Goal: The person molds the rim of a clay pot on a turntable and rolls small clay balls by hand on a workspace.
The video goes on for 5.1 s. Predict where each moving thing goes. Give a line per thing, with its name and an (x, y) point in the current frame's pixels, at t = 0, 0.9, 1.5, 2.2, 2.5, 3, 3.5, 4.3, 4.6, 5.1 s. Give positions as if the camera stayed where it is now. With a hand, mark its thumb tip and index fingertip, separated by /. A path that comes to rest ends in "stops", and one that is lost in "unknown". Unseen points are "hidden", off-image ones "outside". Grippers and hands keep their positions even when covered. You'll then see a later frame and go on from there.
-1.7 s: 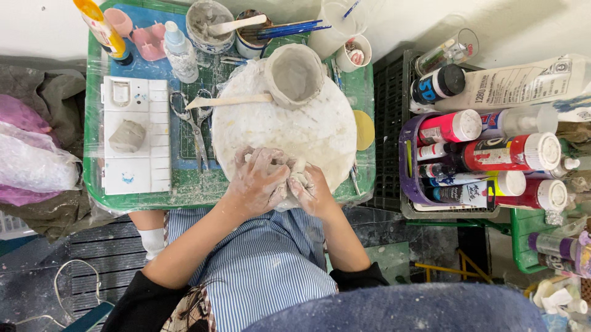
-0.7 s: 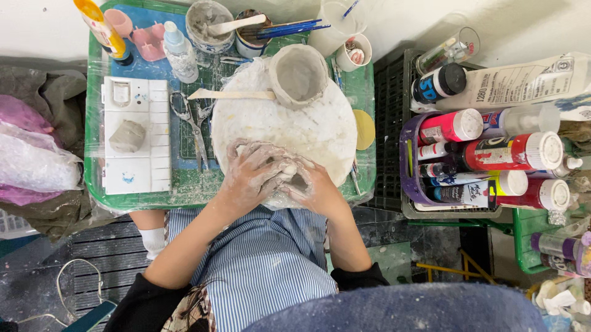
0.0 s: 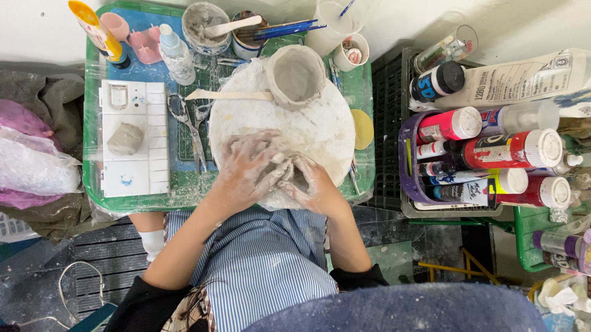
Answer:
soft wet clay lump: (287, 170) (288, 161) (286, 171) (284, 172) (285, 170) (286, 167) (288, 162) (328, 153) (326, 156) (316, 167)
gray clay ball: (125, 139) (125, 139) (125, 139) (125, 139) (125, 139) (125, 139) (125, 139) (125, 139) (122, 143) (198, 167)
left hand: (278, 176)/(280, 149) (273, 167)/(271, 136) (267, 167)/(268, 151) (270, 180)/(272, 159) (271, 182)/(267, 157) (271, 181)/(266, 156) (271, 179)/(275, 159) (154, 150)/(127, 129) (141, 144)/(113, 122) (187, 146)/(203, 152)
right hand: (285, 189)/(288, 158) (307, 165)/(302, 150) (301, 168)/(299, 163) (302, 162)/(298, 155) (302, 161)/(300, 157) (304, 162)/(296, 152) (304, 169)/(297, 142) (325, 148)/(326, 140) (318, 153)/(324, 144) (302, 158)/(304, 148)

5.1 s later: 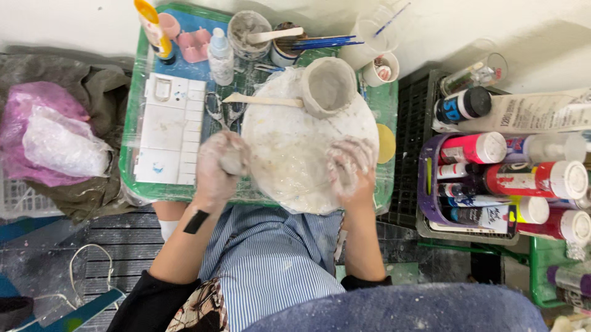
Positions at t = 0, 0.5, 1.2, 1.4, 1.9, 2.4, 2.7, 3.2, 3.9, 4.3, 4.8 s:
soft wet clay lump: (344, 172) (361, 152) stops
gray clay ball: (232, 160) (325, 159) (286, 155) (278, 158) (323, 161) (292, 167) (270, 177) (309, 183) (277, 182) (310, 189) (319, 166)
left hand: (224, 140)/(237, 147) (312, 197)/(317, 152) (272, 143)/(287, 141) (260, 136)/(283, 137) (302, 193)/(315, 161) (278, 157)/(296, 145) (272, 157)/(277, 165) (309, 212)/(318, 167) (261, 152)/(275, 173) (316, 216)/(318, 174) (300, 168)/(310, 141)
right hand: (328, 163)/(331, 153) (340, 161)/(331, 143) (352, 175)/(335, 153) (352, 166)/(343, 152) (334, 170)/(328, 149) (337, 179)/(324, 162) (342, 172)/(330, 166) (325, 176)/(310, 160) (345, 175)/(337, 163) (345, 168)/(319, 152) (332, 168)/(332, 145)

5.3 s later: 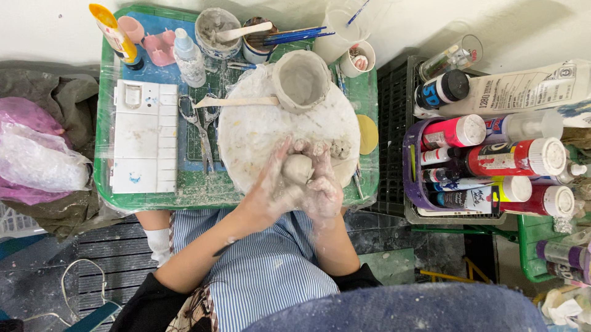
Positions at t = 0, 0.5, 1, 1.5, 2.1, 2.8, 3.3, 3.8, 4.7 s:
soft wet clay lump: (338, 149) (338, 149) (330, 149) (329, 154) (275, 178) (314, 162) (317, 160) (317, 160) (323, 160)
gray clay ball: (297, 169) (255, 162) (251, 160) (162, 156) (147, 152) (250, 174) (246, 150) (261, 157) (265, 173)
left hand: (297, 190)/(290, 142) (245, 163)/(269, 145) (238, 159)/(255, 139) (167, 146)/(167, 135) (164, 159)/(131, 128) (266, 191)/(262, 160) (261, 159)/(260, 131) (281, 168)/(283, 142) (284, 182)/(290, 158)
right hand: (316, 183)/(313, 140) (326, 173)/(338, 150) (346, 154)/(339, 140) (325, 147)/(330, 138) (261, 189)/(270, 177) (321, 172)/(322, 138) (318, 171)/(311, 152) (318, 171)/(311, 151) (321, 169)/(316, 147)

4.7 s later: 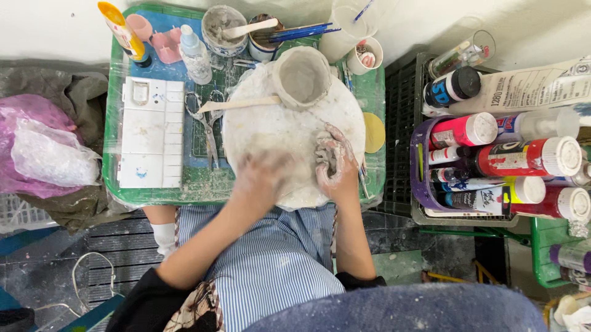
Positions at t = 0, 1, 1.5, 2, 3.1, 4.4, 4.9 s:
soft wet clay lump: (325, 155) (326, 147) (329, 145) (328, 145) (326, 146) (331, 144) (324, 152)
gray clay ball: (270, 168) (256, 175) (259, 176) (262, 181) (252, 164) (247, 178) (258, 184)
left hand: (289, 178)/(295, 153) (282, 192)/(286, 164) (277, 194)/(279, 169) (275, 199)/(276, 173) (264, 176)/(264, 162) (270, 187)/(261, 157) (285, 193)/(288, 169)
right hand: (327, 165)/(322, 142) (329, 156)/(336, 145) (329, 152)/(340, 149) (327, 152)/(340, 146) (332, 152)/(335, 143) (327, 150)/(337, 135) (318, 158)/(331, 145)

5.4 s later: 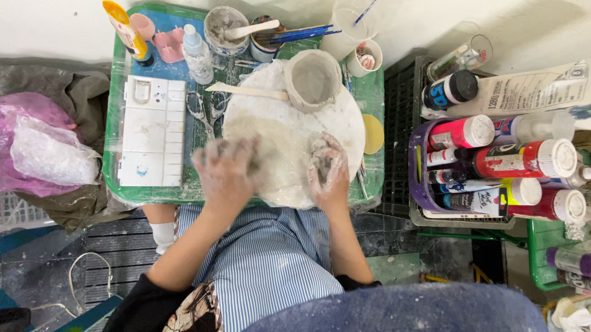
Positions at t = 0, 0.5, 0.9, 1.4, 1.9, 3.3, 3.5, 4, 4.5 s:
soft wet clay lump: (320, 160) (323, 157) (320, 152) (320, 152) (324, 162) (283, 163) (279, 153) (279, 156) (270, 159)
gray clay ball: (245, 159) (278, 163) (271, 168) (284, 173) (351, 171) (359, 159) (359, 161) (358, 156) (363, 152)
left hand: (270, 162)/(256, 142) (285, 179)/(281, 148) (274, 180)/(271, 152) (268, 178)/(271, 161) (322, 200)/(321, 147) (288, 180)/(286, 156) (289, 169)/(303, 160) (289, 155)/(281, 149) (269, 183)/(285, 157)
right hand: (312, 163)/(320, 154) (326, 163)/(329, 150) (298, 183)/(313, 150) (279, 192)/(283, 155) (366, 173)/(364, 159) (375, 155)/(373, 148) (373, 155)/(373, 147) (377, 155)/(371, 142) (357, 151)/(378, 133)

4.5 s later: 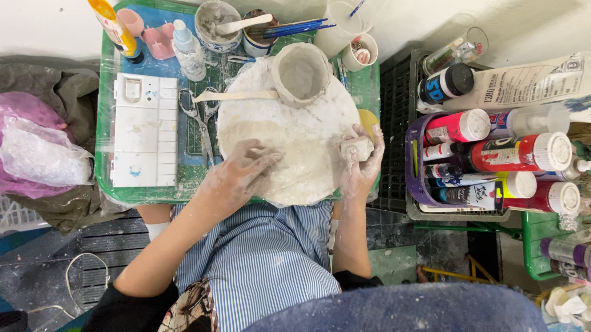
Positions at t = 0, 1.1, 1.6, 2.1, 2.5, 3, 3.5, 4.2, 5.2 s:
soft wet clay lump: (261, 160) (254, 144) (258, 138) stops
gray clay ball: (356, 149) outside (358, 2) (346, 17) (345, 19) (343, 19) outside stops
left hand: (261, 184)/(277, 157) (272, 178)/(272, 142) (276, 174)/(273, 140) (276, 176)/(276, 140) (276, 176)/(276, 140) (277, 175)/(277, 140) (276, 175)/(277, 139) (277, 171)/(276, 140) (274, 170)/(274, 140)
right hand: (350, 149)/(371, 129) (348, 16)/outside (350, 26)/outside (353, 33)/(340, 12) (354, 29)/(340, 13) (351, 30)/(345, 8) (356, 19)/outside (373, 14)/outside (365, 4)/outside

